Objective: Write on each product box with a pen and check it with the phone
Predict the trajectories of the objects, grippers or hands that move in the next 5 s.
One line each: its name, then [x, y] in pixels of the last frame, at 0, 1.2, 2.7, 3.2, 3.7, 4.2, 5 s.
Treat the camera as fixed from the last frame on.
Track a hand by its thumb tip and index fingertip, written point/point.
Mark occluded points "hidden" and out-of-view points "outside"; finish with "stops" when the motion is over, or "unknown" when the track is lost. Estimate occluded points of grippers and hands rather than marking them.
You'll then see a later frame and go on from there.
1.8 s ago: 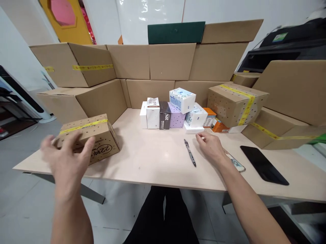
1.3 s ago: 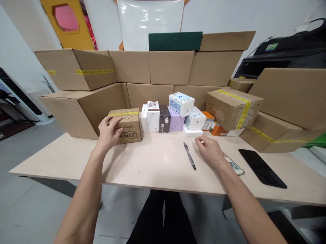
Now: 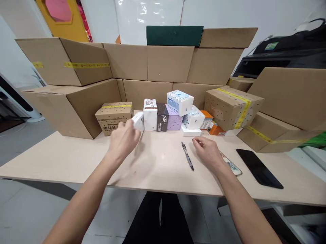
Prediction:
flat white box: [138, 123] [162, 136] [169, 146] [171, 150] [171, 150] [172, 152] [167, 153]
black pen: [187, 156] [201, 144] [208, 141] [203, 138] [194, 133] [191, 135] [183, 142]
left hand: [134, 131]/[132, 123] [142, 144]/[148, 136] [146, 148]/[151, 143] [148, 147]/[153, 144] [156, 160]/[157, 140] [157, 170]/[159, 143] [159, 167]/[163, 150]
right hand: [195, 141]/[191, 142] [196, 143]/[194, 140] [199, 134]/[194, 134] [196, 132]/[194, 135] [190, 127]/[190, 127] [186, 135]/[192, 123] [173, 140]/[174, 143]

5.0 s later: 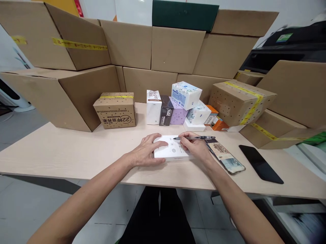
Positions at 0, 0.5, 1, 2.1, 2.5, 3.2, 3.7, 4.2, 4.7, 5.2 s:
flat white box: [172, 148] [172, 148] [166, 138] [164, 136] [152, 137] [150, 138] [154, 138] [156, 138] [106, 90] [108, 97]
black pen: [194, 138] [193, 137] [201, 143] [186, 149] stops
smartphone in patterned case: [225, 157] [225, 157] [225, 157] [222, 147] [166, 155] [163, 153] [172, 152] [210, 149] [209, 149] [225, 159]
left hand: [164, 162]/[168, 145] [164, 162]/[168, 146] [152, 152]/[157, 138] [149, 149]/[153, 132] [150, 149]/[154, 128] [151, 150]/[155, 129] [150, 150]/[153, 131] [139, 149]/[143, 133] [116, 102]/[98, 92] [163, 102]/[158, 95]
right hand: [180, 135]/[180, 138] [179, 136]/[180, 142] [196, 137]/[190, 133] [217, 141]/[217, 136] [179, 138]/[161, 139] [174, 139]/[157, 141] [181, 138]/[165, 141] [209, 153]/[213, 144] [208, 153]/[210, 146] [195, 140]/[194, 135]

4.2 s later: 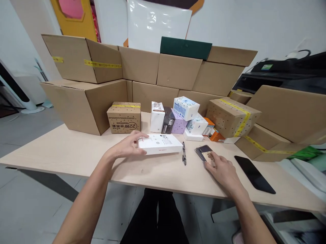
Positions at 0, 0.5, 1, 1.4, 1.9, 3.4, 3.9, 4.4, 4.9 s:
flat white box: [160, 144] [121, 101] [121, 105] stops
smartphone in patterned case: [207, 156] [207, 156] [220, 165] stops
white Su-per Meal box: [157, 117] [157, 117] [159, 115] [156, 119] [159, 142] [164, 144] [167, 136] [164, 140] [164, 138]
left hand: [145, 152]/[148, 138] [128, 110]/[114, 101] [167, 113]/[162, 107] [162, 115]/[160, 112] [150, 136]/[147, 126] [149, 128]/[147, 122] [151, 142]/[146, 116] [144, 133]/[148, 124] [150, 142]/[150, 125]
right hand: [207, 161]/[210, 153] [206, 161]/[208, 155] [194, 147]/[193, 143] [200, 150]/[196, 148] [188, 145]/[184, 139] [179, 143]/[176, 137] [177, 147]/[179, 131] [183, 147]/[181, 134] [181, 145]/[182, 131]

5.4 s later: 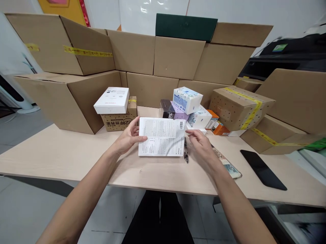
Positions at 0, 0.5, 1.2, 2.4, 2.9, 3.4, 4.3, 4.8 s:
black pen: [186, 152] [183, 153] [204, 130] [187, 130] [192, 143] [185, 143] [182, 152] [182, 152]
smartphone in patterned case: [227, 163] [227, 163] [227, 163] [227, 163] [227, 163] [227, 163] [213, 156] [174, 149]
white Su-per Meal box: [162, 137] [162, 137] [168, 141] [165, 142] [163, 141] [162, 141] [158, 136] [152, 135]
left hand: [148, 138]/[142, 116] [148, 137]/[143, 117] [152, 140]/[149, 124] [154, 140]/[151, 125] [149, 136]/[146, 127] [149, 134]/[147, 127] [144, 130]/[141, 122] [144, 131]/[141, 121]
right hand: [189, 138]/[183, 132] [189, 146]/[185, 147] [192, 127]/[190, 127] [177, 130]/[177, 131] [190, 141]/[185, 136] [191, 142]/[184, 136] [209, 151]/[215, 143] [187, 138]/[167, 136]

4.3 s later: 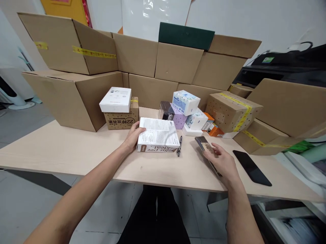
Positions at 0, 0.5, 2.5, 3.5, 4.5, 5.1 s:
smartphone in patterned case: [209, 154] [175, 144] [220, 159] stops
white Su-per Meal box: [158, 135] [153, 134] [144, 135] [154, 115] [151, 111] [151, 111]
dark brown snack box: [166, 111] [166, 111] [166, 111] [175, 129] [168, 135] [167, 131]
left hand: [146, 129]/[142, 122] [145, 129]/[142, 120] [138, 137]/[121, 118] [159, 129]/[156, 114] [156, 135]/[157, 127] [154, 139]/[153, 124]
right hand: [205, 150]/[210, 143] [186, 136]/[168, 134] [190, 142]/[195, 134] [172, 130]/[178, 122] [182, 128]/[180, 122] [185, 123]/[178, 125]

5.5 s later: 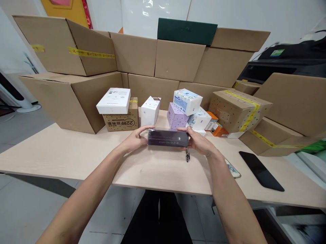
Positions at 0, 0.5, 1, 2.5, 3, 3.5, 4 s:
black pen: [187, 155] [187, 155] [187, 155] [191, 137] [190, 138] [190, 137] [206, 128]
left hand: [151, 144]/[155, 127] [150, 128]/[153, 127] [148, 125]/[152, 125] [156, 144]/[159, 128] [156, 144]/[160, 130] [157, 144]/[160, 130] [158, 141]/[158, 127]
right hand: [186, 126]/[176, 130] [184, 127]/[175, 130] [194, 140]/[187, 136] [179, 131]/[177, 133] [178, 131]/[176, 133] [178, 130]/[176, 133] [193, 125]/[192, 129]

